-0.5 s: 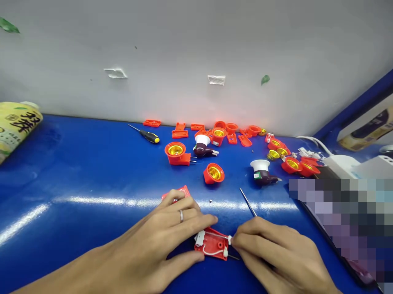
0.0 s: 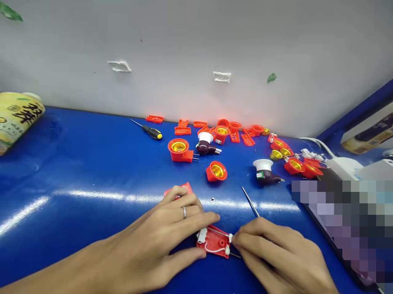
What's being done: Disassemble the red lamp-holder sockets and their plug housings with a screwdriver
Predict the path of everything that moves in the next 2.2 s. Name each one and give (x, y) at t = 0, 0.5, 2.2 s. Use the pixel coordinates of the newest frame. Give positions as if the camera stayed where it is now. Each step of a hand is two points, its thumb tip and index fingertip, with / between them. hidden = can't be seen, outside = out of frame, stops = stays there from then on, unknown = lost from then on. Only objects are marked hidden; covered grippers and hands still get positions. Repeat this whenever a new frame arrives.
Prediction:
left hand: (206, 243)/(221, 221) (209, 245)/(221, 242) (206, 250)/(213, 249)
right hand: (243, 242)/(232, 246) (242, 243)/(231, 250) (240, 255)/(233, 257)

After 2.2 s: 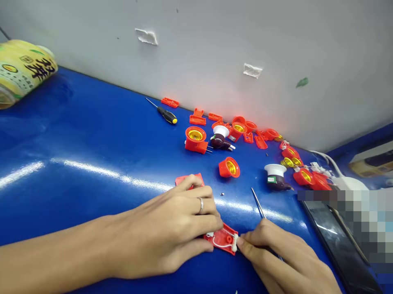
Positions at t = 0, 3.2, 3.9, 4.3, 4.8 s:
red plug housing base with white wiring: (222, 238) (232, 236) hidden hidden hidden
red plug housing cover: (189, 180) (206, 208) (219, 231) stops
left hand: (217, 242)/(224, 242) (205, 196)/(209, 209) (223, 216)/(231, 226) unknown
right hand: (255, 253)/(243, 253) (293, 242)/(280, 227) (288, 239)/(275, 225) (289, 236)/(272, 222) (284, 239)/(272, 227)

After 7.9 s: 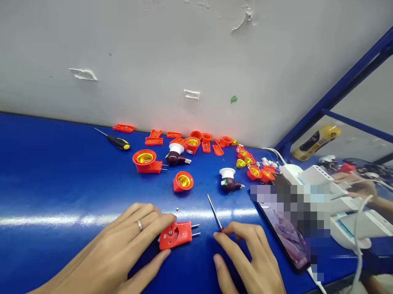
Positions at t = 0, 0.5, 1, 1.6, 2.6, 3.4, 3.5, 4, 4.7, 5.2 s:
red lamp socket with brass thread: (183, 182) (183, 182) (183, 182) (183, 182) (183, 182) (184, 184) (182, 183) (175, 224) (175, 221) (175, 216)
screwdriver with dark blue and red handle: (220, 229) (220, 229) (220, 229) (220, 229) (220, 229) (225, 236) stops
right hand: (223, 248)/(216, 235) (223, 241)/(216, 224) (217, 249)/(216, 226) (216, 251)/(216, 227) (216, 255)/(216, 227) (227, 245)/(233, 239) (227, 245)/(233, 244) (232, 242)/(234, 249) (231, 242)/(234, 249) (231, 245)/(235, 253)

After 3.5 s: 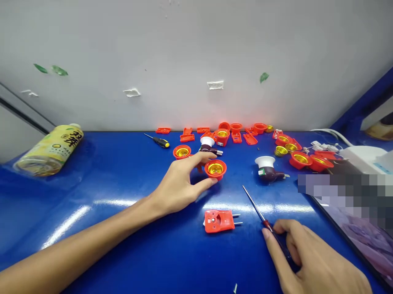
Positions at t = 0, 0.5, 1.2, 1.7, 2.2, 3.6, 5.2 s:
red plug housing cover: (219, 221) (219, 221) (219, 221) (219, 217) (220, 217) (226, 215) (225, 209)
red lamp socket with brass thread: (216, 170) (214, 205) (214, 203) (213, 199) (211, 202) (212, 210) (213, 209)
left hand: (215, 179)/(216, 160) (220, 209)/(213, 191) (220, 212)/(213, 191) (218, 208)/(212, 192) (213, 211)/(215, 191) (205, 214)/(209, 208) (209, 225)/(214, 188)
right hand: (270, 231)/(277, 232) (275, 229)/(278, 236) (274, 229)/(279, 236) (275, 231)/(280, 241) (274, 229)/(278, 240) (276, 230)/(277, 235) unknown

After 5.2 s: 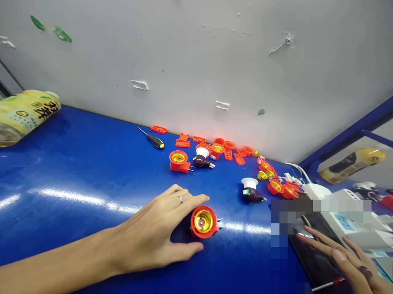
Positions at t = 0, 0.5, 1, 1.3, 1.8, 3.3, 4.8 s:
red plug housing cover: (216, 224) (217, 224) (228, 222) (229, 220) (224, 225) (224, 227) (227, 225)
red lamp socket with brass thread: (203, 221) (204, 222) (216, 213) stops
screwdriver with dark blue and red handle: hidden hidden outside (262, 205) (239, 207) (240, 200) (239, 193)
left hand: (195, 239)/(210, 201) (194, 228)/(206, 214) (203, 217)/(228, 200) (207, 213)/(232, 201) (203, 222)/(223, 203) (207, 222)/(222, 212) (208, 217)/(225, 203)

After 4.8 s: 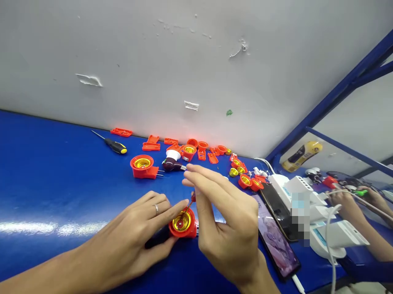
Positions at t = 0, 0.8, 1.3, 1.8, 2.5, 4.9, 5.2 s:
red lamp socket with brass thread: (182, 223) (181, 221) (181, 220) (182, 221) (181, 227) (178, 236) (178, 236)
screwdriver with dark blue and red handle: (193, 198) hidden hidden (194, 201) (190, 209) hidden hidden
left hand: (173, 227)/(191, 208) (170, 224)/(194, 206) (172, 226)/(192, 204) (172, 229)/(191, 209) (170, 236)/(189, 209) (169, 239)/(181, 228) (168, 241)/(179, 229)
right hand: (200, 189)/(186, 174) (195, 186)/(188, 172) (198, 189)/(193, 167) (201, 194)/(192, 170) (198, 192)/(198, 190) unknown

